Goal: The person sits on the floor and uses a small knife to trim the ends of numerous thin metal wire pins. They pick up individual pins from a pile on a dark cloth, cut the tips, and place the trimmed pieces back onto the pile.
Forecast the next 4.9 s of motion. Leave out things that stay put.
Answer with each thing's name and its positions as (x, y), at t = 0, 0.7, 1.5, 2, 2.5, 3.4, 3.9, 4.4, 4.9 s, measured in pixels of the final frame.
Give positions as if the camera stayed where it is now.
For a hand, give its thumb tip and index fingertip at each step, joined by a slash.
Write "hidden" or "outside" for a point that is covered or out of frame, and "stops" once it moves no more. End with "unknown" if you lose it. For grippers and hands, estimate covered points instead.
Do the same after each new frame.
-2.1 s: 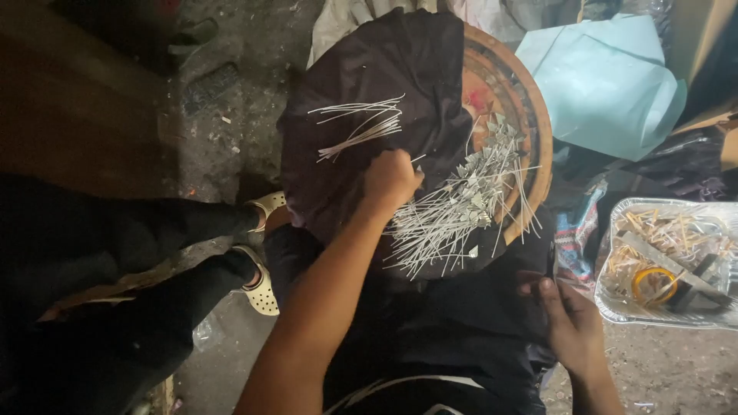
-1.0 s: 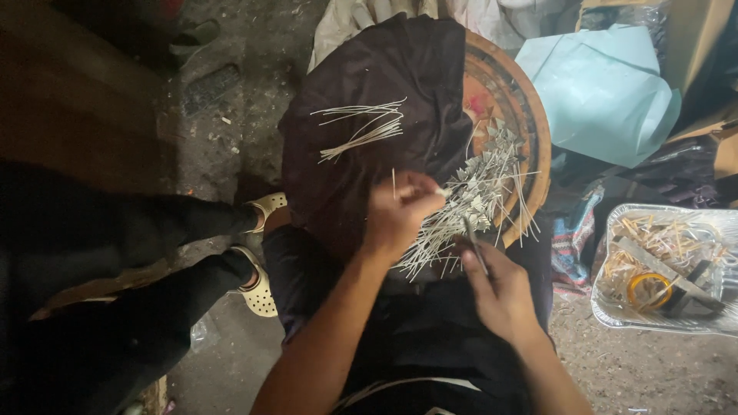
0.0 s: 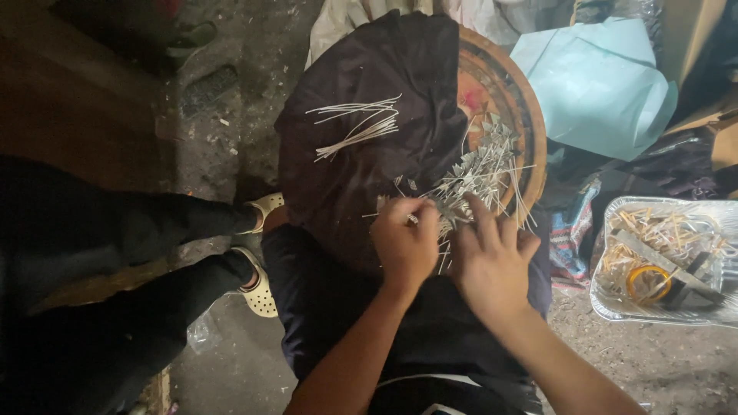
small knife: (452, 216) (488, 244) (509, 235) (479, 221) (478, 221) (462, 264) (462, 268) stops
thin wire pin: (412, 218) (426, 225) (422, 229) (443, 251) (448, 249) (434, 246) (427, 242) (429, 243) (367, 260)
left hand: (430, 203)/(431, 205) (400, 205)/(408, 189) (434, 234)/(433, 234) (452, 252)/(447, 250) (451, 251)/(437, 269) (436, 248)/(422, 257) (426, 242)/(420, 258) (431, 249)/(415, 265) (444, 269)/(440, 271)
right hand: (463, 239)/(467, 236) (464, 261)/(463, 268) (486, 251)/(478, 234) (458, 255)/(462, 251) (460, 249)/(465, 255) (454, 269)/(469, 294) (457, 280)/(461, 286) (461, 281)/(467, 289) (467, 283)/(484, 312)

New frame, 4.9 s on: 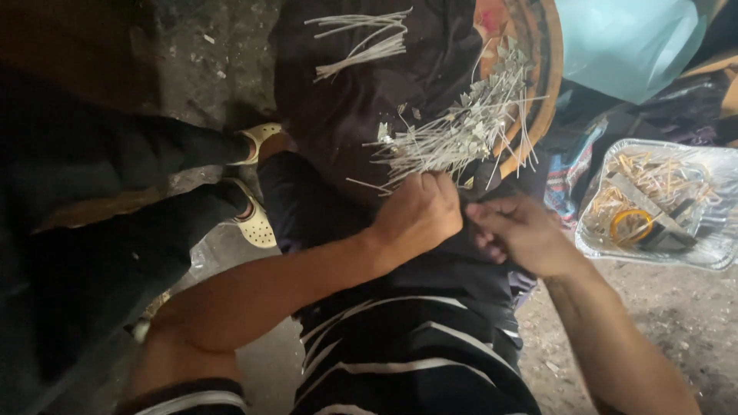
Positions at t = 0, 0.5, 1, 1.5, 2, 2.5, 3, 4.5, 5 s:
small knife: (468, 198) (475, 205) (474, 195) (550, 192) (522, 187) (516, 188) (494, 184) (442, 154) (432, 162)
thin wire pin: (369, 186) (452, 177) (452, 172) (360, 28) (362, 23) hidden hidden hidden hidden
thin wire pin: hidden hidden hidden hidden hidden (381, 118) (369, 119) (387, 137) (404, 122)
left hand: (446, 197)/(441, 200) (456, 175)/(447, 198) (460, 175)/(456, 183) (371, 42)/(377, 35) (379, 59)/(387, 29) (382, 135)/(380, 128) (380, 124)/(380, 112) (431, 133)/(430, 134) (422, 138)/(421, 146)
right hand: (466, 212)/(479, 238) (464, 218)/(465, 213) (463, 196)/(478, 224) (543, 204)/(529, 201) (511, 198)/(495, 200) (505, 196)/(490, 209) (487, 190)/(472, 204) (437, 167)/(445, 192) (428, 176)/(441, 200)

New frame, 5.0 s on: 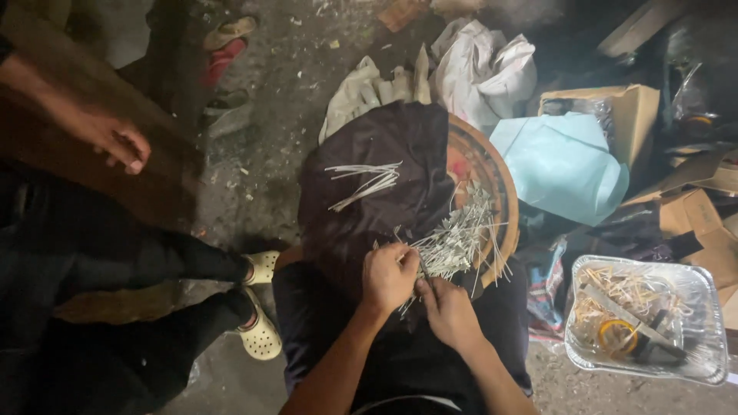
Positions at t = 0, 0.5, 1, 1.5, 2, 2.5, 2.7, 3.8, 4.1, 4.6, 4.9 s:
small knife: (423, 271) (440, 246) (452, 286) (441, 282) (446, 284) (455, 272) (453, 268) (442, 305) (446, 307) (450, 313) (448, 314)
thin wire pin: (399, 240) (400, 233) (417, 276) (418, 279) (411, 254) (424, 287) (433, 286) (418, 279) (421, 281) (425, 287) (357, 281)
left hand: (413, 252)/(413, 258) (404, 236)/(406, 240) (391, 228)/(396, 224) (404, 239)/(406, 235) (412, 244)/(419, 245) (431, 293)/(428, 286) (431, 291)/(421, 299) (418, 277)/(409, 292) (422, 280)/(410, 297) (426, 286)/(411, 304) (432, 308)/(420, 314)
right hand: (421, 283)/(433, 303) (437, 260)/(438, 260) (433, 304)/(434, 308) (424, 298)/(429, 308) (420, 301)/(427, 301) (436, 295)/(439, 292) (436, 288)/(438, 292) (432, 303)/(438, 323) (438, 311)/(442, 328) (443, 317)/(446, 340) (454, 329)/(464, 358)

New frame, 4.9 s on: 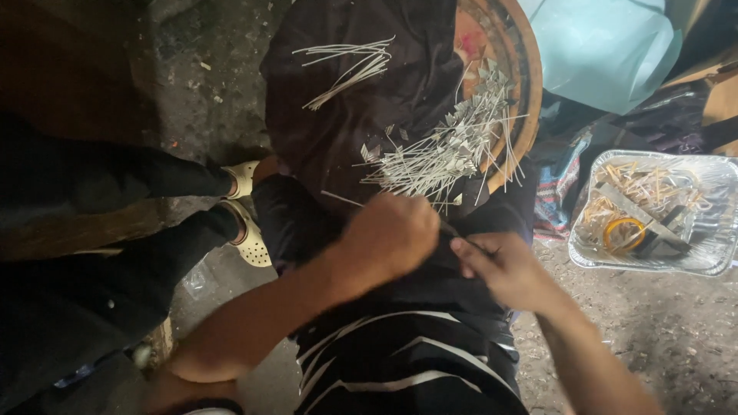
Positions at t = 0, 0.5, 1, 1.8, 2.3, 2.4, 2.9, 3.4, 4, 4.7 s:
small knife: (451, 232) (477, 233) (460, 228) (411, 198) (411, 194) (419, 188) (521, 181) (567, 190) (541, 192) (431, 184)
thin wire pin: (344, 199) (446, 203) (438, 203) (415, 166) (416, 159) (416, 162) (397, 166) (347, 64) hidden hidden
thin wire pin: hidden hidden hidden hidden hidden hidden hidden hidden (423, 113) (375, 131)
left hand: (434, 227)/(419, 233) (445, 204)/(437, 231) (439, 207)/(439, 217) (407, 177)/(400, 190) (402, 167)/(398, 185) (391, 170)/(385, 190) (415, 172)/(404, 170) (348, 89)/(347, 80) (413, 134)/(395, 133) (414, 159)/(410, 150)
right hand: (458, 248)/(467, 277) (469, 243)/(461, 236) (455, 231)/(473, 258) (414, 195)/(431, 220) (412, 195)/(426, 216) (420, 192)/(435, 211) (529, 169)/(499, 184) (561, 199)/(531, 212) (535, 203)/(508, 215) (424, 190)/(427, 210)

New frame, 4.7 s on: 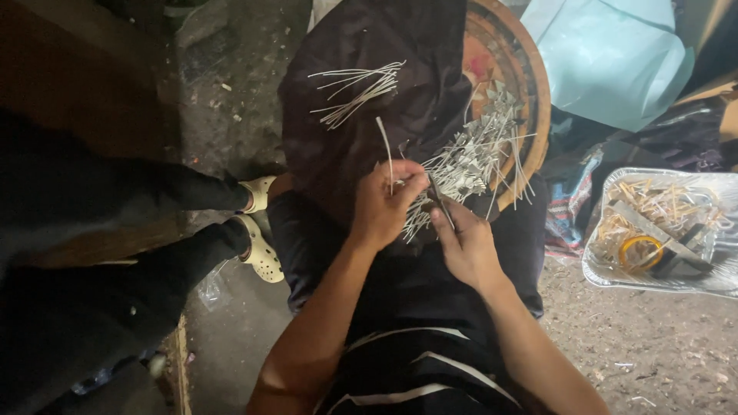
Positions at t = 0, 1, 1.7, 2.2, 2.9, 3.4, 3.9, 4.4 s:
small knife: (441, 201) (449, 207) (518, 227) (528, 225) (501, 225) (519, 215) (486, 192) (473, 223)
thin wire pin: (386, 150) (382, 161) (475, 232) (449, 167) (450, 186) (431, 170) (455, 218) (444, 214)
left hand: (424, 177)/(421, 168) (428, 177)/(435, 180) (373, 152)/(376, 140) (405, 146)/(417, 148) (426, 152)/(426, 146) (442, 173)/(439, 166) (457, 219)/(449, 216) (446, 215)/(437, 234)
right hand: (434, 207)/(437, 226) (432, 219)/(438, 228) (490, 251)/(488, 251) (492, 233)/(494, 237) (470, 235)/(474, 237) (497, 225)/(493, 233) (455, 223)/(461, 216) (465, 233)/(459, 252)

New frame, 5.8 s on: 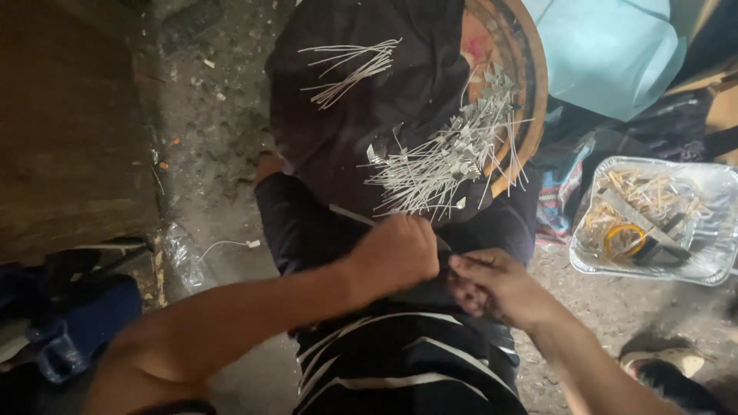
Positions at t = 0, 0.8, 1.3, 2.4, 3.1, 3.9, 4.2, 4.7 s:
small knife: (446, 248) (457, 240) (563, 222) (500, 213) (435, 207) (442, 198) (475, 219) (460, 213)
thin wire pin: (353, 216) (435, 217) (356, 55) hidden hidden hidden hidden hidden
thin wire pin: hidden hidden hidden (356, 108) (360, 163) (374, 151) (423, 191) (414, 178)
left hand: (421, 235)/(416, 226) (434, 219)/(434, 232) (363, 68)/(367, 63) (377, 144)/(363, 139) (417, 184)/(409, 161) (423, 153)/(430, 161) (364, 130)/(369, 120) (391, 143)/(394, 137)
right hand: (450, 263)/(461, 288) (447, 240)/(463, 267) (561, 235)/(539, 231) (491, 222)/(478, 227) (427, 211)/(436, 230) (414, 213)/(420, 217) (447, 230)/(453, 236) (436, 220)/(442, 228)

